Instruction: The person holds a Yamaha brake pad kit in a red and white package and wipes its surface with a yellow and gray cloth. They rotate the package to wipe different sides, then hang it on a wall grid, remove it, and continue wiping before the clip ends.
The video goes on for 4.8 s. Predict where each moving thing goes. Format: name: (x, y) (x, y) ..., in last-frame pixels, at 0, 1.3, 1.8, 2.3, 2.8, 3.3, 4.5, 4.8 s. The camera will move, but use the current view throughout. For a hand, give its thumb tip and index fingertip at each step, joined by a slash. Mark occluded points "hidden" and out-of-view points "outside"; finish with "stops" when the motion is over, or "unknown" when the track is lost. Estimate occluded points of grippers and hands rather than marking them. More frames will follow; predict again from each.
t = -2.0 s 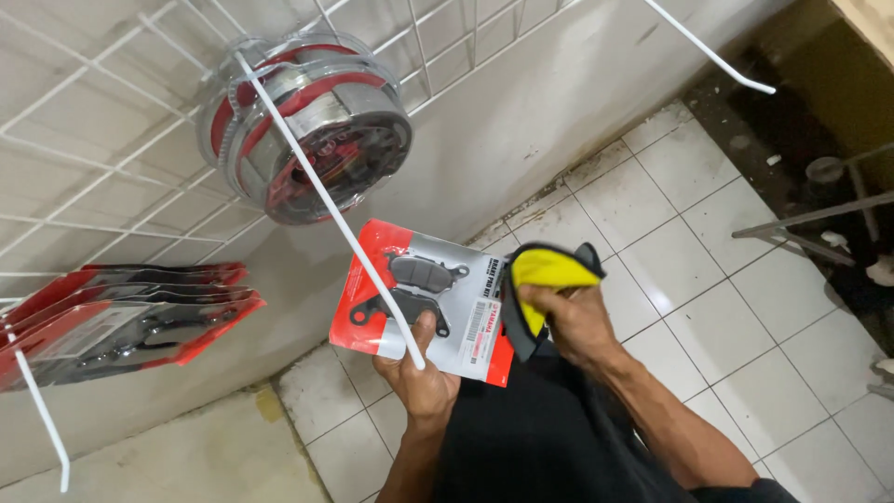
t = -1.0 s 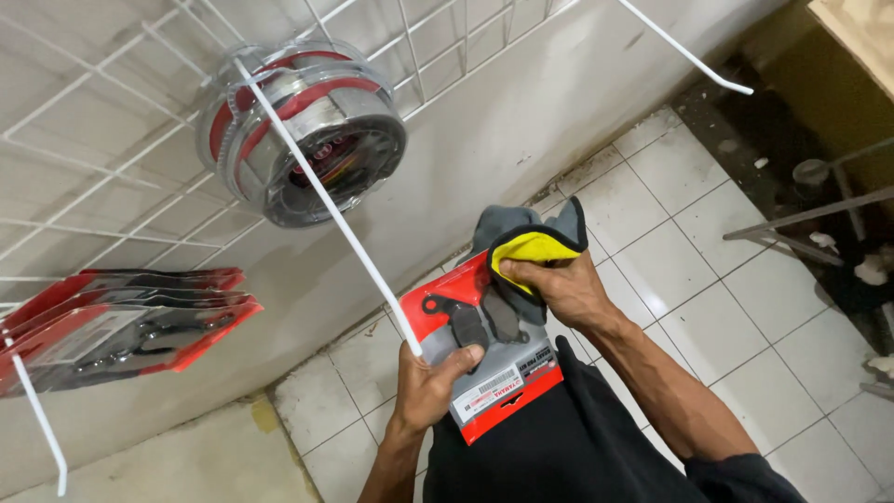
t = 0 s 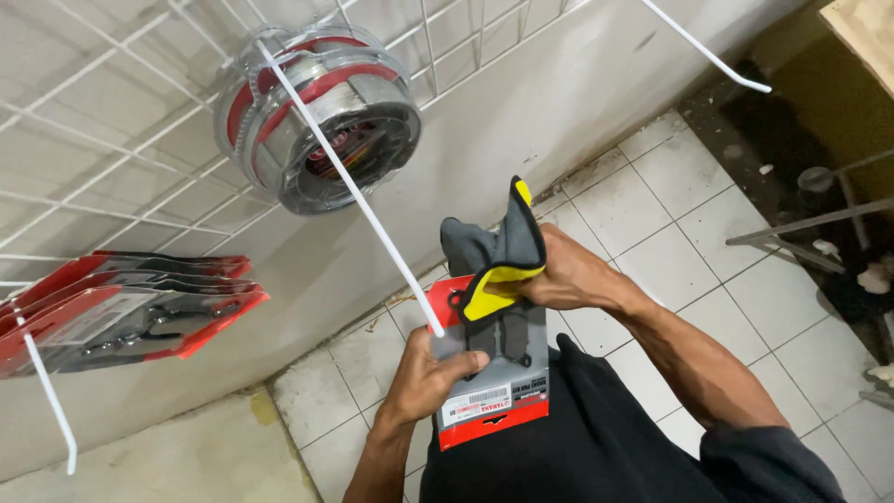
red Yamaha brake pad package: (489, 358) (502, 362) (449, 324) (477, 343) (498, 359) (482, 345) (479, 318) (482, 334)
yellow and gray cloth: (497, 256) (499, 257) (525, 293) (529, 251) (503, 244) (514, 241) (539, 270) (533, 275)
left hand: (476, 361)/(475, 362) (492, 368)/(494, 361) (436, 334)/(431, 320) (472, 349)/(467, 322) (486, 364)/(484, 364) (472, 344)/(468, 346) (474, 329)/(475, 321) (481, 339)/(475, 331)
right hand: (498, 292)/(499, 273) (496, 294)/(503, 268) (503, 317)/(502, 307) (507, 265)/(507, 253) (489, 288)/(479, 251) (492, 277)/(489, 260) (513, 317)/(518, 295) (502, 318)/(507, 298)

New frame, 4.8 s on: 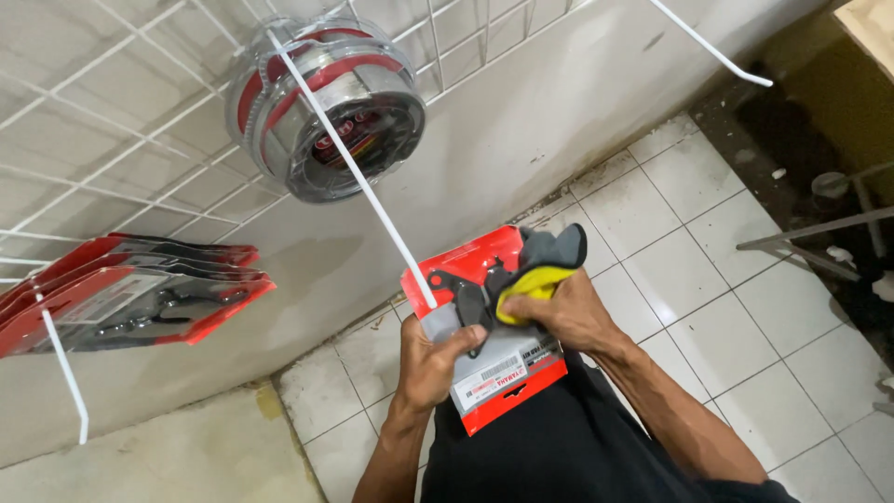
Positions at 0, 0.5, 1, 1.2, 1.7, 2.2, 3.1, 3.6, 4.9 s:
red Yamaha brake pad package: (483, 330) (495, 339) (500, 345) (501, 353) (501, 361) (487, 340) (512, 331) (472, 320) (439, 301)
yellow and gray cloth: (536, 272) (540, 278) (532, 265) (539, 262) (549, 246) (549, 288) (555, 264) (554, 304) (557, 300)
left hand: (483, 335)/(476, 327) (495, 350)/(488, 343) (500, 353)/(497, 354) (493, 358)/(488, 366) (493, 363)/(485, 371) (480, 346)/(478, 341) (514, 341)/(508, 335) (476, 323)/(467, 309) (441, 312)/(410, 292)
right hand: (505, 315)/(510, 295) (506, 323)/(513, 297) (508, 321)/(515, 281) (512, 294)/(520, 269) (526, 276)/(532, 250) (531, 300)/(526, 307) (513, 291)/(531, 285) (526, 322)/(536, 323) (513, 296)/(529, 295)

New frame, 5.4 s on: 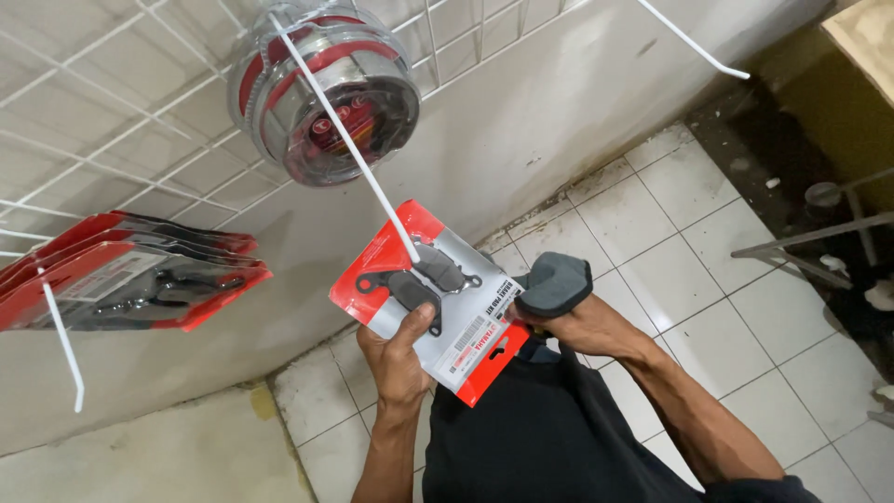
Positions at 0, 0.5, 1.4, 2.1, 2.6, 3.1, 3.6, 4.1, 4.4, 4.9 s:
red Yamaha brake pad package: (432, 302) (455, 338) (465, 334) (427, 294) (460, 305) (450, 328) (432, 299) (438, 288) (455, 293) (458, 349)
yellow and gray cloth: (553, 286) (508, 249) (544, 246) (519, 304) (502, 267) (470, 241) (463, 251) (487, 259) (491, 249) (474, 248)
left hand: (432, 309)/(409, 291) (445, 348)/(443, 339) (411, 336)/(488, 335) (403, 329)/(429, 316) (459, 348)/(453, 353) (453, 347)/(463, 285) (421, 321)/(431, 327) (414, 289)/(451, 288) (435, 307)/(469, 300) (441, 331)/(462, 309)
right hand: (520, 319)/(525, 326) (486, 276)/(485, 283) (515, 294)/(504, 264) (500, 389)/(488, 362) (465, 338)/(455, 312) (435, 305)/(424, 278) (453, 321)/(445, 312) (466, 308)/(461, 297) (468, 283)/(461, 267) (468, 266)/(461, 242)

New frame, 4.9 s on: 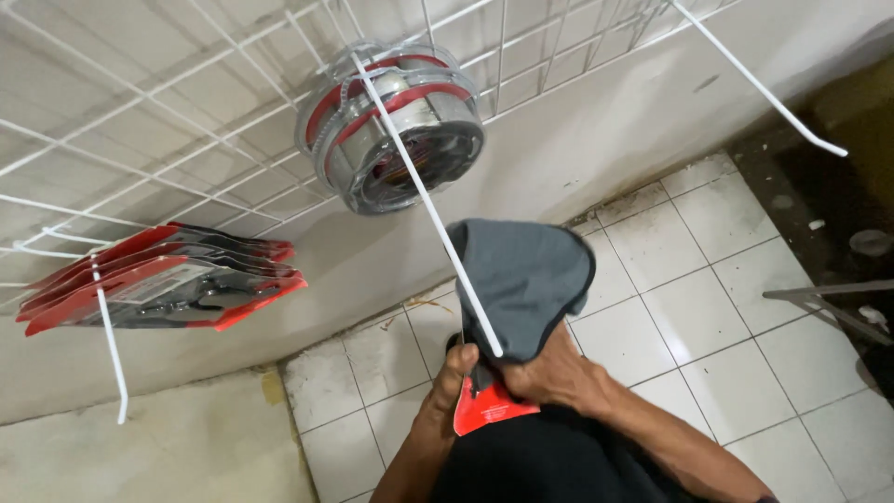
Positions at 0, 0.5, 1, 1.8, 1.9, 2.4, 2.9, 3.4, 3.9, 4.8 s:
red Yamaha brake pad package: (486, 380) (491, 314) (473, 291) (504, 306) (511, 306) (509, 312) (493, 299) (511, 317) (460, 294) (477, 298)
yellow and gray cloth: (520, 286) (573, 281) (551, 319) (573, 306) (573, 291) (572, 301) (567, 323) (577, 300) (557, 342) (577, 329)
left hand: (471, 360)/(493, 338) (425, 324)/(460, 309) (476, 322)/(458, 304) (504, 338)/(488, 311) (509, 340)/(494, 315) (507, 345)/(493, 326) (498, 333)/(481, 313) (513, 353)/(498, 336) (479, 325)/(453, 301) (501, 323)/(466, 301)
right hand: (512, 304)/(506, 278) (534, 286)/(541, 281) (498, 323)/(510, 310) (538, 328)/(539, 313) (530, 296)/(535, 286) (532, 315)/(536, 300) (533, 338)/(538, 320) (537, 323)/(549, 297) (540, 326)/(540, 335) (541, 326)/(550, 330)

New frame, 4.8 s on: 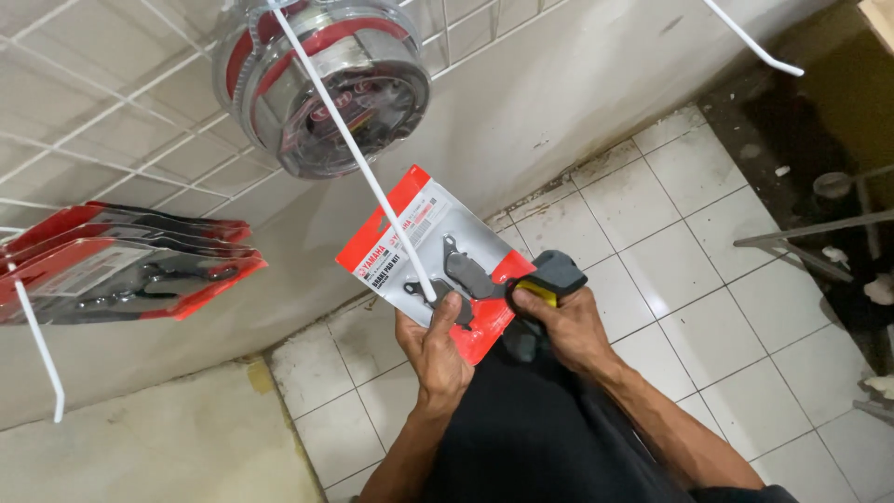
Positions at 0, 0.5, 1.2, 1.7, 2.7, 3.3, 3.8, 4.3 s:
red Yamaha brake pad package: (440, 265) (504, 309) (508, 320) (478, 289) (433, 276) (424, 278) (412, 276) (391, 276)
yellow and gray cloth: (545, 291) (569, 218) (525, 229) (620, 229) (505, 279) (498, 270) (480, 267) (497, 272)
left hand: (465, 290)/(429, 270) (493, 347)/(490, 311) (479, 351)/(495, 298) (475, 320)/(460, 277) (452, 290)/(426, 243) (426, 284)/(420, 250) (414, 291)/(428, 263) (373, 300)/(379, 273)
right hand: (509, 290)/(518, 293) (530, 231)/(537, 232) (514, 271)/(548, 272) (584, 272)/(574, 269) (512, 318)/(503, 314) (495, 312)/(487, 310) (494, 294)/(486, 292) (501, 318)/(493, 317)

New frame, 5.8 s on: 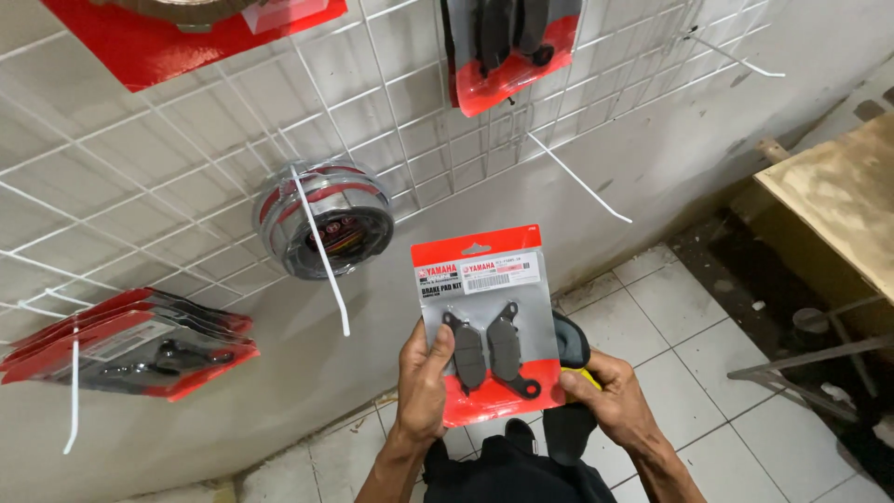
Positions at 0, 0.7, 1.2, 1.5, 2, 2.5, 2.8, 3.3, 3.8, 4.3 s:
red Yamaha brake pad package: (487, 324) (508, 321) (518, 292) (538, 273) (584, 248) (656, 196) (688, 146) (700, 102) (649, 77) (573, 41)
yellow and gray cloth: (574, 374) (584, 380) (594, 371) (598, 371) (642, 357) (693, 328) (722, 302) (725, 275) (700, 249) (643, 218)
left hand: (449, 330)/(465, 307) (462, 321)/(487, 300) (467, 295)/(495, 278) (483, 274)/(514, 258) (524, 248)/(561, 223) (601, 214)/(639, 212) (632, 171)/(669, 173) (644, 121)/(689, 116) (584, 82)/(602, 122) (491, 53)/(527, 59)
right hand: (565, 379)/(553, 376) (570, 377)/(561, 389) (587, 355)/(581, 369) (604, 342)/(596, 353) (652, 330)/(642, 345) (714, 285)/(700, 301) (746, 250)/(727, 252) (758, 211)/(741, 230) (727, 170)/(708, 190) (655, 115)/(652, 140)

